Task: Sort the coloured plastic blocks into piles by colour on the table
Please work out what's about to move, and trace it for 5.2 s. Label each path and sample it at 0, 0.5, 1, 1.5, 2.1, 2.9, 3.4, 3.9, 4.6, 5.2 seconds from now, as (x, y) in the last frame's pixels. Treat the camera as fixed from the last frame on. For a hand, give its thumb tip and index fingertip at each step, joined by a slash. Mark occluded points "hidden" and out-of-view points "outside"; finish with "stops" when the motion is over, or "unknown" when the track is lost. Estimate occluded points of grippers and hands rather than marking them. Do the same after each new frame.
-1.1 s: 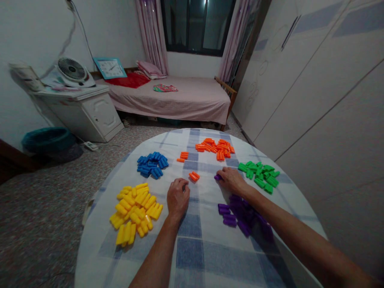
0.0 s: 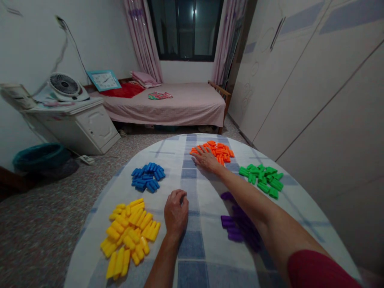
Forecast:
pile of yellow blocks: (129, 234) (129, 234) (129, 234) (129, 234) (129, 234) (161, 210) (194, 218) stops
pile of purple blocks: (239, 224) (239, 224) (239, 224) (239, 224) (239, 224) (235, 212) (220, 221) stops
pile of blue blocks: (148, 177) (148, 177) (148, 177) (148, 177) (148, 177) (148, 177) (148, 177) (148, 177) (151, 176) (181, 188)
pile of green blocks: (263, 178) (263, 178) (263, 178) (263, 178) (263, 178) (263, 178) (263, 178) (263, 178) (260, 177) (235, 193)
left hand: (184, 197)/(187, 194) (184, 198)/(187, 195) (190, 208)/(190, 199) (187, 267)/(185, 242) (138, 281)/(145, 256) (154, 212)/(153, 202) (160, 208)/(159, 196) (168, 203)/(170, 195) (141, 166)/(140, 163) (184, 169)/(187, 169)
right hand: (195, 160)/(192, 154) (285, 221)/(280, 202) (290, 246)/(295, 227) (289, 246)/(288, 228) (284, 242)/(285, 224) (248, 211)/(250, 200) (261, 214)/(259, 199) (234, 197)/(234, 188) (276, 172)/(274, 167) (231, 173)/(223, 169)

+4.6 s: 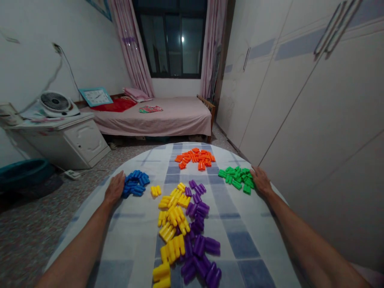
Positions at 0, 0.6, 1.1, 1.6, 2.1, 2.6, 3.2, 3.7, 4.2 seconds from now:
pile of yellow blocks: (173, 222) (173, 222) (173, 222) (173, 222) (173, 222) (173, 222) (173, 222) (171, 245) (175, 230)
pile of purple blocks: (198, 236) (198, 236) (198, 236) (198, 236) (198, 236) (198, 236) (198, 236) (198, 236) (202, 253)
pile of blue blocks: (136, 183) (163, 192) (162, 191) (162, 191) (162, 191) (162, 191) (169, 190) (166, 220) (166, 220)
pile of green blocks: (238, 178) (212, 192) (210, 192) (210, 192) (210, 192) (210, 192) (223, 207) (217, 215) (209, 205)
pile of orange blocks: (196, 158) (196, 158) (193, 159) (192, 164) (191, 170) (191, 174) (193, 180) (189, 193) (189, 193)
left hand: (126, 174)/(126, 171) (165, 174)/(169, 174) (151, 168)/(158, 171) (153, 167)/(160, 171) (152, 166)/(160, 172) (154, 168)/(160, 172) (173, 182)/(175, 180) (162, 241)/(161, 218) (187, 250)/(173, 215)
right hand: (251, 171)/(250, 168) (209, 175)/(203, 172) (200, 154)/(201, 151) unknown

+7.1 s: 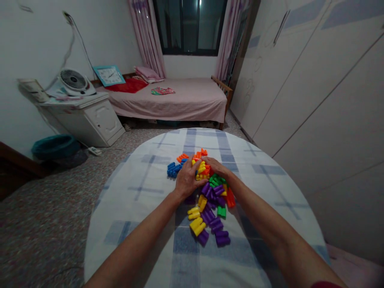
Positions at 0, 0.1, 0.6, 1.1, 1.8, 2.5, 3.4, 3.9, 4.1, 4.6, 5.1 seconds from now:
heap of mixed-colour blocks: (205, 190) (205, 190) (201, 187) (202, 187) (200, 191) (199, 176) (202, 183) (203, 177) (199, 179) stops
blue three-prong block: hidden hidden hidden hidden hidden hidden hidden (244, 188) (237, 187) (236, 185) (207, 217)
left hand: (205, 180)/(202, 161) (209, 176)/(207, 158) (173, 171)/(168, 164) (199, 168)/(199, 161) (189, 240)/(191, 197) (183, 148)/(183, 146) (191, 200)/(188, 177) (212, 210)/(210, 188) (202, 209)/(199, 192) (201, 209)/(201, 196) (205, 220)/(206, 201)

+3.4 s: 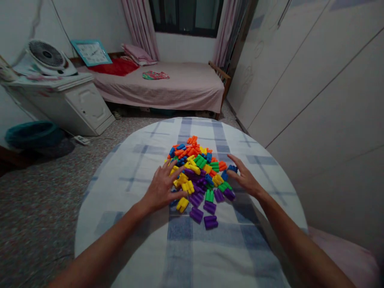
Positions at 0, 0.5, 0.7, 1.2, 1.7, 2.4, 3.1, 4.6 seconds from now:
blue three-prong block: hidden (238, 178) (232, 176) (230, 175) (202, 206) (215, 201) (201, 214) (260, 202)
left hand: (185, 189)/(183, 167) (206, 199)/(205, 178) (197, 198)/(194, 181) (196, 198)/(196, 185) (200, 208)/(201, 190) (196, 202)/(198, 195) (191, 198)/(194, 194) (165, 188)/(168, 181)
right hand: (226, 170)/(226, 154) (215, 184)/(221, 169) (229, 184)/(233, 172) (231, 179)/(232, 170) (205, 206)/(203, 194) (212, 203)/(208, 192) (198, 216)/(198, 198) (218, 192)/(214, 179)

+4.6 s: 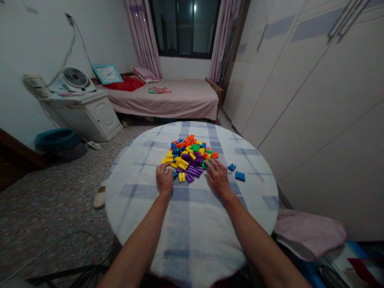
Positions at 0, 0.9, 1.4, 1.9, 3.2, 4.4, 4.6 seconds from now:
blue three-prong block: (240, 176) (240, 176) (240, 176) (240, 176) (234, 174) (231, 174) (228, 168)
pair of purple blocks: hidden hidden hidden hidden (199, 177) (198, 188) (197, 187)
yellow two-prong block: (182, 177) hidden hidden (196, 174) hidden (181, 176) (181, 176)
left hand: (169, 170)/(171, 164) (188, 175)/(191, 170) (189, 175)/(192, 168) (194, 178)/(197, 172) (198, 184)/(199, 178) (198, 192)/(200, 186) (198, 192)/(199, 185)
right hand: (209, 172)/(206, 162) (208, 171)/(208, 162) (214, 168)/(211, 164) (203, 176)/(199, 173) (235, 170)/(235, 167) (234, 169)/(235, 165) (228, 167)/(228, 161)

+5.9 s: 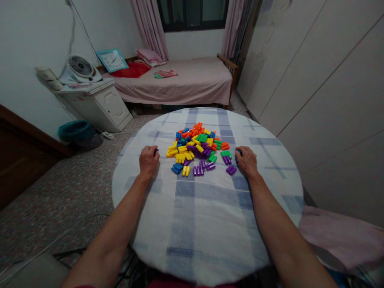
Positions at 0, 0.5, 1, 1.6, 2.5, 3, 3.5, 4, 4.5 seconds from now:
pair of purple blocks: (155, 151) (150, 159) stops
handful of purple blocks: (200, 169) (200, 169) (203, 158) (200, 150) (169, 142) (158, 158) (148, 152) stops
left hand: (158, 151)/(159, 149) (193, 166)/(195, 159) (205, 170)/(207, 163) (200, 150)/(202, 147) (176, 144)/(173, 141) (164, 160)/(160, 151) (166, 149)/(168, 145) (174, 155)/(173, 146) (171, 152)/(169, 144)
right hand: (238, 151)/(235, 149) (232, 145)/(230, 144) (234, 144)/(232, 140) (204, 154)/(200, 146) (230, 143)/(227, 138) (243, 146)/(241, 145) (239, 147)/(239, 144) (240, 147)/(239, 145) (243, 147)/(241, 143)

